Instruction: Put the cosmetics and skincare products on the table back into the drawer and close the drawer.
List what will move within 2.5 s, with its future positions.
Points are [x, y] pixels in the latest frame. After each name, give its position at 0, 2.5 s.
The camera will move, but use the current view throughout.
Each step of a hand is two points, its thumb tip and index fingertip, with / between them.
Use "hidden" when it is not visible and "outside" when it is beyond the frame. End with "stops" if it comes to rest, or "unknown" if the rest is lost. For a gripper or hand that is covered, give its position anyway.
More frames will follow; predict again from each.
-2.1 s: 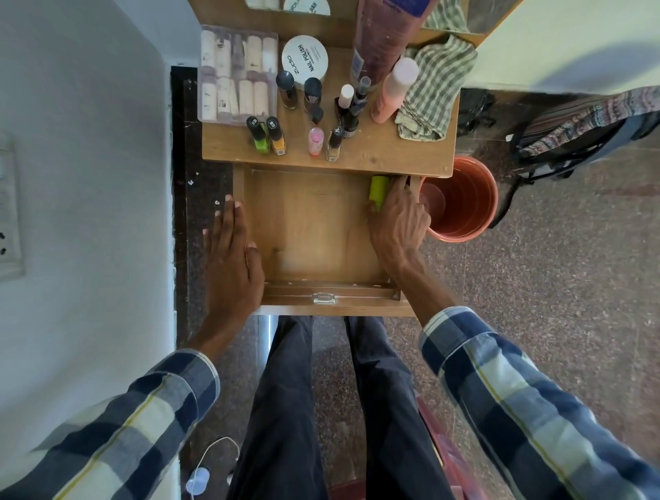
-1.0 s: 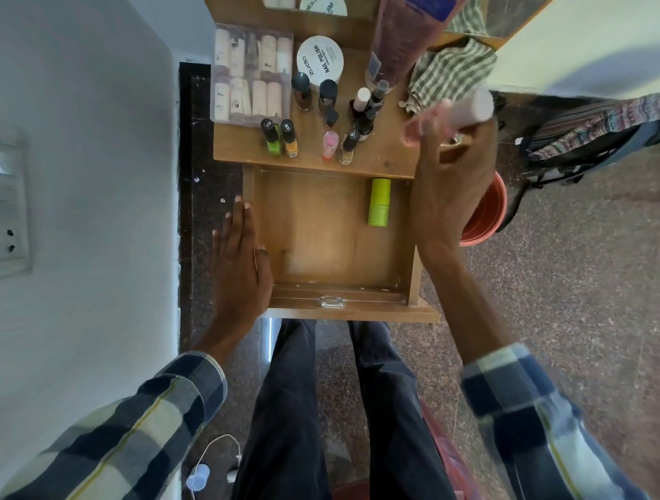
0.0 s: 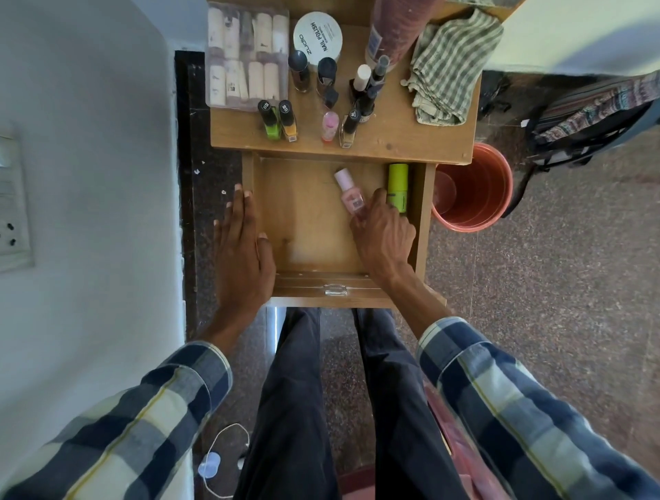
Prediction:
lime green bottle: [398, 187] [420, 178]
pink bottle with pale cap: [351, 193] [384, 170]
pink Vaseline tube: [398, 27] [438, 211]
left hand: [258, 230]/[244, 193] [407, 219]/[409, 185]
right hand: [357, 215]/[376, 201] [459, 199]/[458, 212]

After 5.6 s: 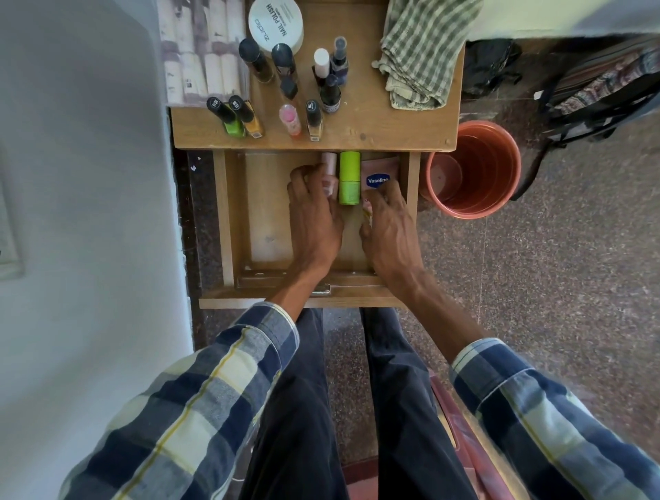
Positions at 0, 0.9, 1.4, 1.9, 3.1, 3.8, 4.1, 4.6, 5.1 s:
pink bottle with pale cap: [329, 174] [305, 185] stops
pink Vaseline tube: [378, 186] [378, 209] stops
clear box of cream tubes: [202, 52] [202, 52] [195, 47] [163, 62] [253, 199] [206, 204] stops
green nail polish: [226, 118] [226, 118] [226, 118] [226, 118] [226, 118] [226, 118] [226, 122] [228, 174] [250, 264]
yellow nail polish: [246, 116] [246, 116] [246, 116] [246, 116] [246, 116] [246, 116] [247, 118] [249, 175] [264, 259]
left hand: [327, 201]/[322, 170] [186, 159]/[201, 177] [166, 81]/[170, 108] [159, 109]/[174, 119] [244, 211]/[215, 194] [230, 155]/[195, 130] [232, 126]/[212, 106] [229, 178]/[224, 169] [250, 271]/[242, 256]
right hand: [376, 224]/[366, 197] [320, 194]/[313, 192] [273, 185]/[262, 191] [254, 194]/[251, 198] [299, 203]/[307, 203] [296, 184]/[292, 173] [252, 134]/[256, 97] [247, 186]/[254, 175] [267, 264]/[263, 250]

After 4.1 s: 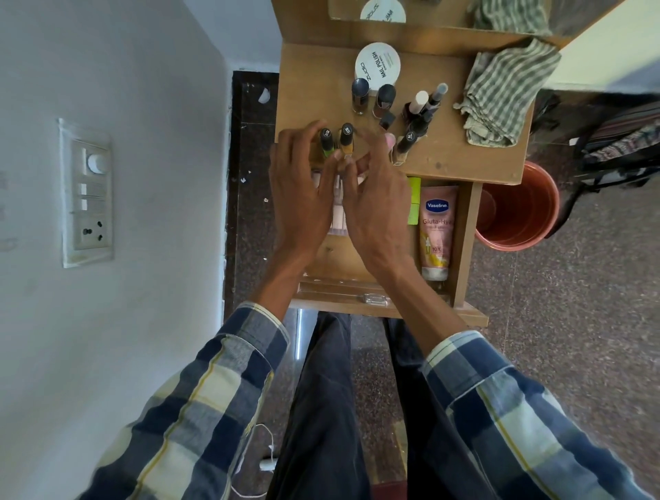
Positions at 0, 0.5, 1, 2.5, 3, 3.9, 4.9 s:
green nail polish: [327, 143] [320, 187] [313, 271] hidden hidden hidden hidden
yellow nail polish: [346, 141] [339, 190] [327, 267] hidden hidden hidden [318, 272]
beige nail polish with black cap: [403, 147] [403, 147] [403, 147] [407, 145] [421, 169] [366, 265] [352, 268]
orange lip balm with pink cap: [390, 141] [390, 141] [390, 141] [388, 144] [385, 145] [373, 198] [371, 197]
left hand: [336, 147]/[318, 130] [324, 191]/[318, 182] [314, 276]/[309, 262] [383, 145]/[386, 129] [390, 150]/[383, 134] [373, 197]/[374, 187] [353, 214]/[354, 199]
right hand: [355, 155]/[363, 126] [342, 199]/[346, 190] [332, 272]/[329, 258] [406, 144]/[411, 135] [427, 168]/[430, 165] [366, 267]/[368, 262] [352, 274]/[351, 264]

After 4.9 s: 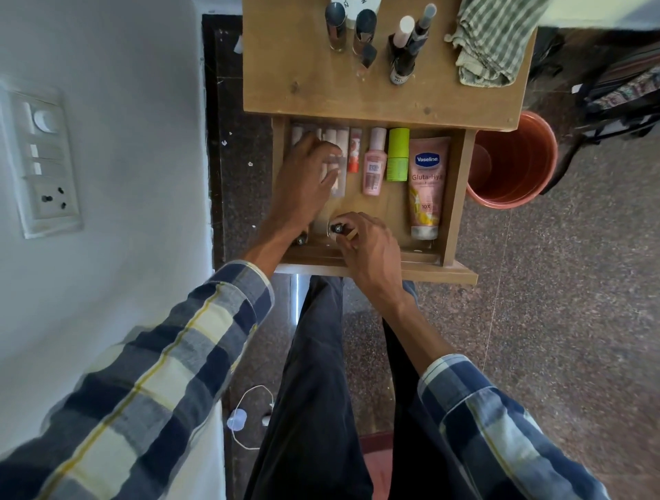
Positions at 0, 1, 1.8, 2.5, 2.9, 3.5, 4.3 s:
beige nail polish with black cap: [337, 229] [313, 235] stops
brown bottle with dark round cap: [336, 26] [336, 26] [335, 21] [315, 55] [304, 73] [298, 211] [291, 219]
tan bottle with dark round cap: [364, 29] [364, 29] [364, 29] [359, 28] [318, 62] [332, 207] [311, 214]
left hand: [336, 171]/[337, 154] [320, 109]/[312, 97] [338, 22]/outside [357, 41]/[355, 6] [312, 69]/[309, 47] [304, 215]/[309, 190] [297, 220]/[300, 189]
right hand: [337, 235]/[336, 224] [392, 130]/[389, 126] [410, 61]/[422, 38] [412, 64]/[416, 46] [364, 105]/[369, 81] [326, 216]/[332, 202] [313, 218]/[313, 200]

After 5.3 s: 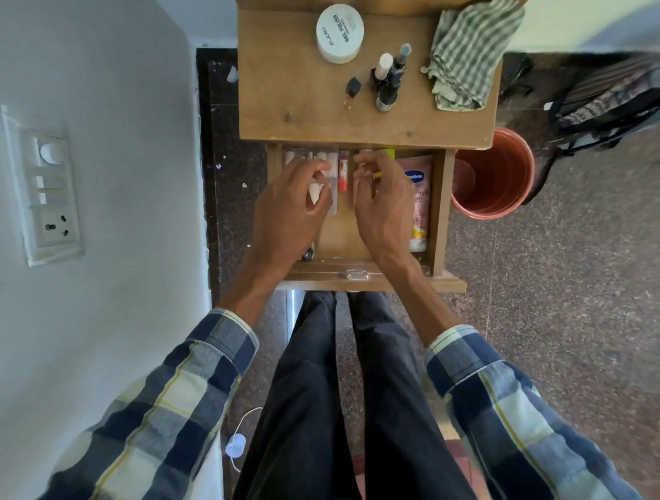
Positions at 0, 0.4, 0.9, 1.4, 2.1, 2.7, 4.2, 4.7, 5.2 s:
lip gloss with square black cap: [352, 92] [352, 92] [341, 95] [304, 148] [287, 219] [284, 228] [319, 224] [320, 243] [317, 245]
black nail polish: [388, 96] [388, 96] [387, 97] [361, 164] [317, 231] [306, 226] hidden hidden hidden
left hand: [328, 185]/[323, 166] [361, 98]/[341, 68] [348, 94]/[342, 88] [309, 136]/[315, 142] [290, 223]/[292, 206] [286, 230]/[288, 216] [303, 219]/[311, 199] [291, 232]/[310, 216] [303, 222]/[314, 212]
right hand: [370, 170]/[360, 162] [395, 96]/[418, 81] [395, 97]/[400, 88] [372, 153]/[379, 154] [322, 233]/[322, 225] [312, 228]/[313, 217] [324, 233]/[326, 223] [326, 244]/[327, 249] [335, 232]/[336, 239]

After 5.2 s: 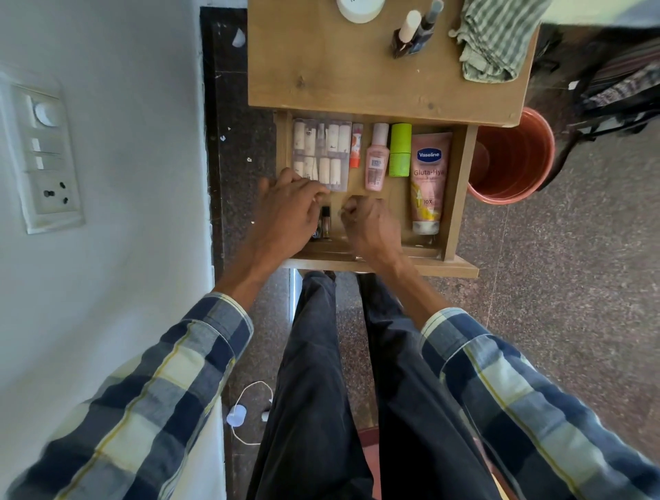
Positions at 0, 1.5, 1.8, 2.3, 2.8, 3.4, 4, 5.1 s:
dark nail polish with white cap: [405, 33] [357, 124] [308, 176] [306, 201] [304, 204] stops
blue bottle with gray cap: [425, 28] [398, 125] [354, 182] [323, 196] [323, 198] [320, 205] [319, 223] [318, 221]
left hand: [313, 198]/[324, 188] [359, 117]/[356, 108] [313, 172]/[309, 157] [303, 202]/[315, 179] [307, 207]/[313, 183] [312, 209]/[312, 189] [310, 210]/[312, 193] [315, 205]/[314, 189]
right hand: [346, 210]/[346, 218] [413, 117]/[415, 118] [357, 177]/[364, 173] [325, 197]/[327, 185] [324, 202]/[333, 195] [322, 209]/[327, 195] [325, 225]/[326, 215] [339, 224]/[332, 205]

